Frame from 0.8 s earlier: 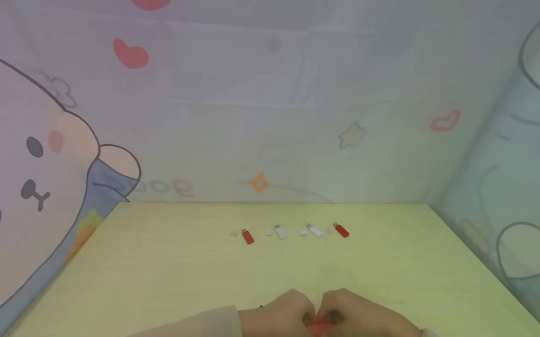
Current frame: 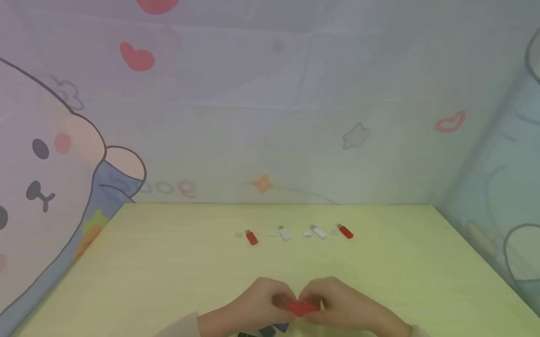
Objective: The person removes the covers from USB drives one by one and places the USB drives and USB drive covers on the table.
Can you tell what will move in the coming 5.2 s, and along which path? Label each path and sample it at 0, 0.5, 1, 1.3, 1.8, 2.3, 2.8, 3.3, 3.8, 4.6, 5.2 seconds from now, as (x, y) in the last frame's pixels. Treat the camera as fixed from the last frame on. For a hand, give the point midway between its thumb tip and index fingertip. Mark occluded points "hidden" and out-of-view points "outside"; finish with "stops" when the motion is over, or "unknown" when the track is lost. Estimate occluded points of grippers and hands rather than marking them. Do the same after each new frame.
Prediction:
red USB drive: (308, 307) (296, 288) (291, 281) (291, 283) (290, 283) (290, 280) (285, 281) (284, 281) (284, 281) (280, 270) (270, 251)
red USB drive cover: (294, 308) (281, 290) (278, 284) (279, 285) (277, 284) (277, 282) (274, 282) (273, 282) (273, 282) (265, 268) (248, 253)
left hand: (293, 305) (285, 285) (283, 281) (284, 283) (282, 281) (282, 279) (280, 278) (279, 277) (278, 278) (268, 263) (251, 249)
right hand: (297, 305) (282, 285) (278, 278) (278, 281) (276, 283) (276, 280) (274, 278) (273, 277) (273, 276) (273, 267) (265, 250)

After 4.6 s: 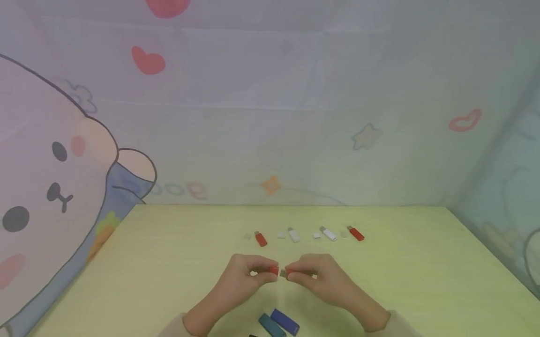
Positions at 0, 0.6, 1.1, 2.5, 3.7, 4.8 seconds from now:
red USB drive: (289, 272) (280, 253) (272, 247) (265, 261) (264, 263) (261, 267)
red USB drive cover: (274, 271) (257, 255) (249, 252) (248, 261) (249, 264) (245, 268)
left hand: (277, 265) (261, 251) (250, 247) (247, 256) (246, 257) (242, 247)
right hand: (282, 269) (275, 252) (266, 245) (260, 251) (260, 255) (266, 251)

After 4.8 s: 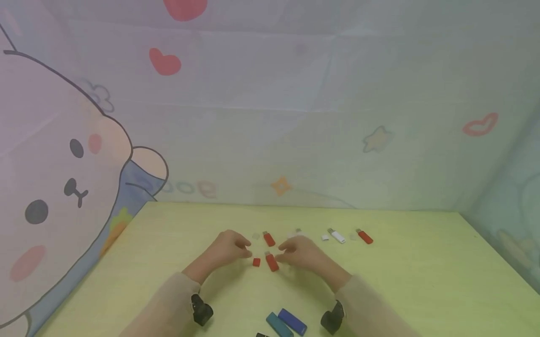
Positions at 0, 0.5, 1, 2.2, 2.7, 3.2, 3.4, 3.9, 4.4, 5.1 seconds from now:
dark blue USB drive: (296, 324) (296, 324) (296, 324) (296, 324) (296, 324) (291, 323) (291, 322) (291, 321) (297, 309) (304, 308)
dark blue USB drive cover: (284, 315) (284, 315) (284, 315) (284, 315) (284, 315) (284, 314) (285, 314) (285, 313) (290, 304) (296, 304)
left hand: (251, 245) (262, 253) (273, 280) (283, 309) (285, 309) (285, 309) (284, 310) (282, 310) (287, 300) (294, 302)
right hand: (275, 250) (287, 260) (293, 288) (287, 315) (285, 316) (286, 318) (287, 317) (287, 317) (292, 302) (294, 303)

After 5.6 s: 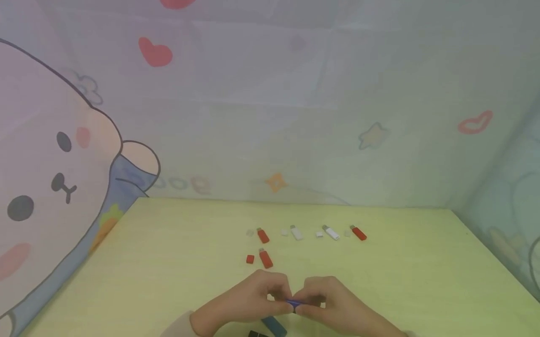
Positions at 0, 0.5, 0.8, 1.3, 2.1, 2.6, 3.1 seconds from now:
dark blue USB drive: (300, 303) (297, 303) (296, 299) (306, 284) (311, 245) (305, 238) (304, 243)
dark blue USB drive cover: (290, 302) (289, 301) (288, 297) (282, 280) (282, 241) (287, 237) (288, 238)
left hand: (289, 299) (287, 297) (285, 293) (280, 277) (281, 240) (285, 233) (286, 234)
right hand: (289, 299) (288, 297) (288, 293) (297, 279) (300, 237) (296, 228) (297, 233)

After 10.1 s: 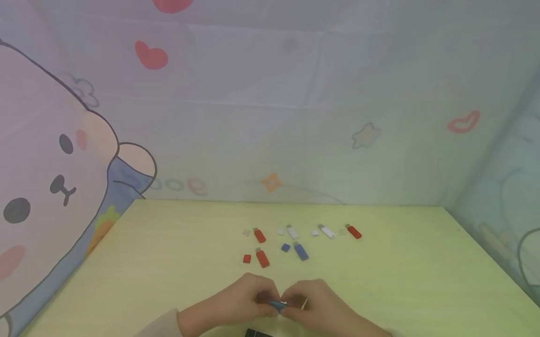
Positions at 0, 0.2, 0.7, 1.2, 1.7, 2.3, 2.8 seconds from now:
teal USB drive: (283, 306) (286, 307) (291, 315) (295, 319) (305, 302) (332, 262) (339, 235)
teal USB drive cover: (274, 303) (278, 305) (283, 312) (285, 315) (288, 298) (293, 260) (305, 231)
left hand: (277, 303) (282, 305) (287, 311) (288, 313) (290, 297) (295, 259) (305, 229)
right hand: (277, 300) (278, 302) (282, 309) (286, 311) (298, 295) (323, 257) (331, 231)

